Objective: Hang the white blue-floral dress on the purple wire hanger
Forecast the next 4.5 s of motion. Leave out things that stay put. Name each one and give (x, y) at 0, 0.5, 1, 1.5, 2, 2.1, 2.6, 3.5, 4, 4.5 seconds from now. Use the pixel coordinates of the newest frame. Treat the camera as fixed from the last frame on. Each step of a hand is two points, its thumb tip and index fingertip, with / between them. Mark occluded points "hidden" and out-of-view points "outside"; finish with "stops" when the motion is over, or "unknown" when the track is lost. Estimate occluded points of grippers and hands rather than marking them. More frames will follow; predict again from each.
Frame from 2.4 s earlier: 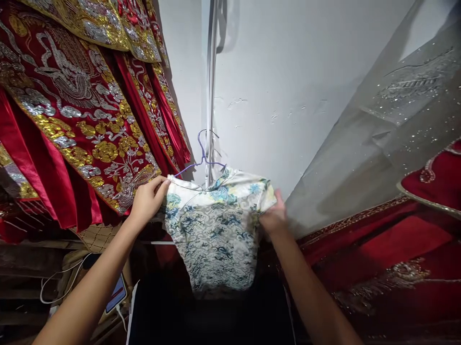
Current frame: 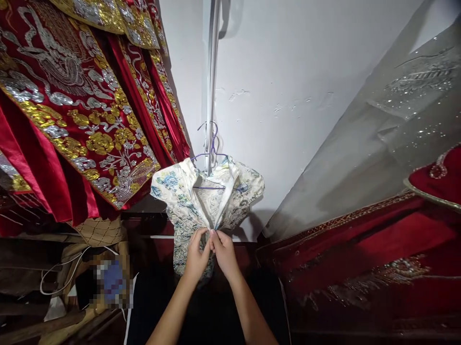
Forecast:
white blue-floral dress: (203, 209) (212, 200) (207, 213) (201, 208) (199, 207) (207, 208) (221, 252) (209, 227) (220, 218) (218, 226)
left hand: (211, 241)/(211, 234) (212, 227)/(214, 231) (210, 207)/(210, 199) (207, 185)/(206, 190) (139, 192)/(141, 194) (155, 205)/(163, 206) (219, 213)/(222, 213) (155, 193)/(161, 191) (171, 176)/(178, 173) (168, 177)/(168, 172)
right hand: (212, 233)/(212, 246) (214, 206)/(211, 212) (226, 175)/(222, 182) (210, 186)/(208, 194) (206, 229)/(206, 239) (209, 234)/(209, 245) (224, 222)/(212, 226) (240, 199)/(249, 209) (262, 193)/(266, 181) (268, 175)/(256, 179)

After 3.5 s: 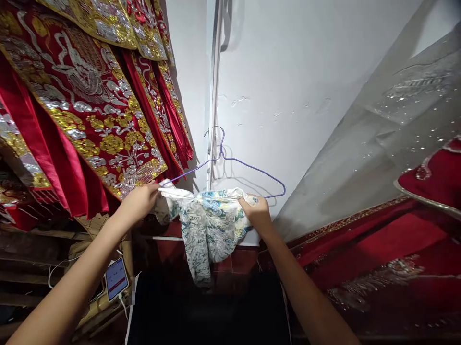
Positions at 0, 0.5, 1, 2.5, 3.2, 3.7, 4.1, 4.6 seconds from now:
white blue-floral dress: (210, 225) (221, 216) (219, 224) (225, 212) (185, 257) (202, 213) (214, 217) (211, 205)
purple wire hanger: (222, 172) (222, 172) (222, 172) (236, 146) (186, 223) (196, 150) (210, 166) (210, 166)
left hand: (161, 192)/(166, 191) (176, 176)/(182, 173) (173, 177)/(173, 172) (199, 175)/(207, 167) (177, 217)/(184, 220) (167, 195)/(167, 184) (214, 226)/(215, 228) (218, 236)/(217, 221)
right hand: (240, 199)/(249, 209) (262, 194)/(266, 182) (268, 176)/(256, 180) (307, 210)/(293, 212) (225, 225)/(224, 206) (247, 161)/(242, 164) (260, 179)/(256, 180) (211, 243)/(212, 238)

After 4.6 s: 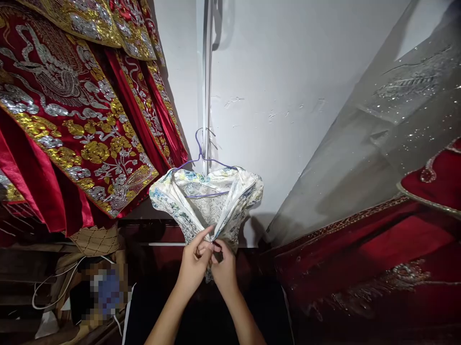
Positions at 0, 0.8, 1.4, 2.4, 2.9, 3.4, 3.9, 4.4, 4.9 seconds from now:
white blue-floral dress: (207, 211) (204, 227) (211, 207) (199, 229) (191, 253) (215, 275) (214, 259) (189, 245) (202, 237)
left hand: (215, 245)/(214, 228) (212, 186)/(200, 176) (210, 215)/(208, 191) (152, 188)/(155, 188) (198, 248)/(199, 240) (204, 249)/(214, 244) (206, 253)/(205, 237) (177, 237)/(173, 242) (155, 217)/(155, 222)
right hand: (209, 253)/(209, 247) (224, 196)/(221, 183) (240, 161)/(237, 169) unknown

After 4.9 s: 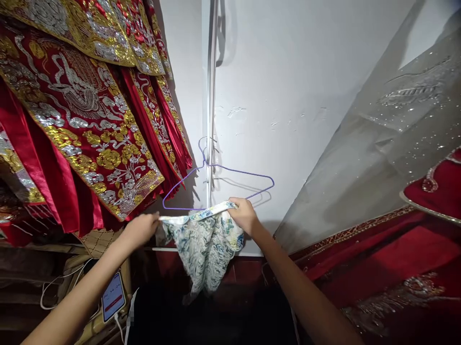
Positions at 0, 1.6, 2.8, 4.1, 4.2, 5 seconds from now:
white blue-floral dress: (205, 241) (217, 235) (210, 242) (203, 228) (202, 231) (221, 217)
purple wire hanger: (212, 180) (212, 180) (228, 190) (209, 174) stops
left hand: (160, 220)/(160, 225) (170, 180)/(176, 178) (188, 210)/(204, 216) (205, 261)/(199, 248) (202, 262)/(198, 248) (221, 257)/(222, 252)
right hand: (231, 209)/(234, 211) (290, 174)/(258, 177) (247, 220)/(256, 191) (214, 238)/(211, 246) (216, 240)/(214, 252) (221, 255)/(221, 263)

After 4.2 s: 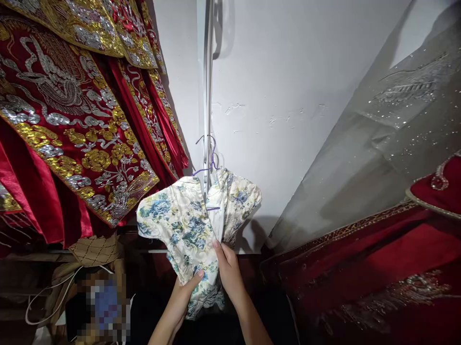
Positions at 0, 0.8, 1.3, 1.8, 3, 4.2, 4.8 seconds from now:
white blue-floral dress: (200, 235) (219, 219) (210, 223) (212, 226) (221, 241) (192, 268) (212, 245)
left hand: (201, 268)/(195, 253) (221, 262)/(221, 256) (217, 268)/(223, 267) (217, 247)/(223, 243) (178, 229)/(178, 231) (169, 272)/(159, 287) (183, 194)/(190, 183)
right hand: (215, 244)/(213, 257) (221, 260)/(221, 268) (223, 243)/(222, 256) (227, 204)/(224, 214) (222, 267)/(225, 285) (213, 204)/(215, 210) (235, 222)/(234, 223)

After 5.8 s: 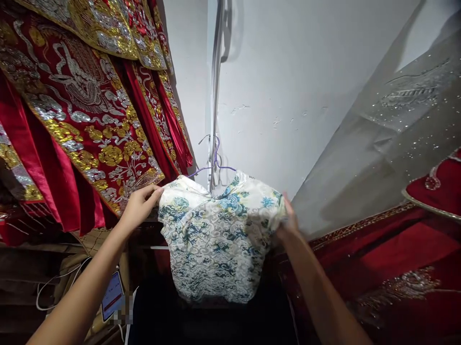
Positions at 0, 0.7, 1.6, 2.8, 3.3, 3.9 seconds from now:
white blue-floral dress: (216, 235) (216, 263) (202, 230) (208, 216) (211, 225) (218, 225)
purple wire hanger: (215, 172) (199, 195) (194, 164) (213, 171) stops
left hand: (165, 190)/(166, 194) (211, 201)/(218, 198) (198, 230)/(200, 216) (214, 252)/(206, 249) (212, 184)/(195, 182) (215, 195)/(207, 194)
right hand: (266, 198)/(258, 207) (254, 328)/(230, 270) (253, 172)/(250, 181) (222, 256)/(225, 247) (212, 245)/(219, 255) (221, 195)/(218, 192)

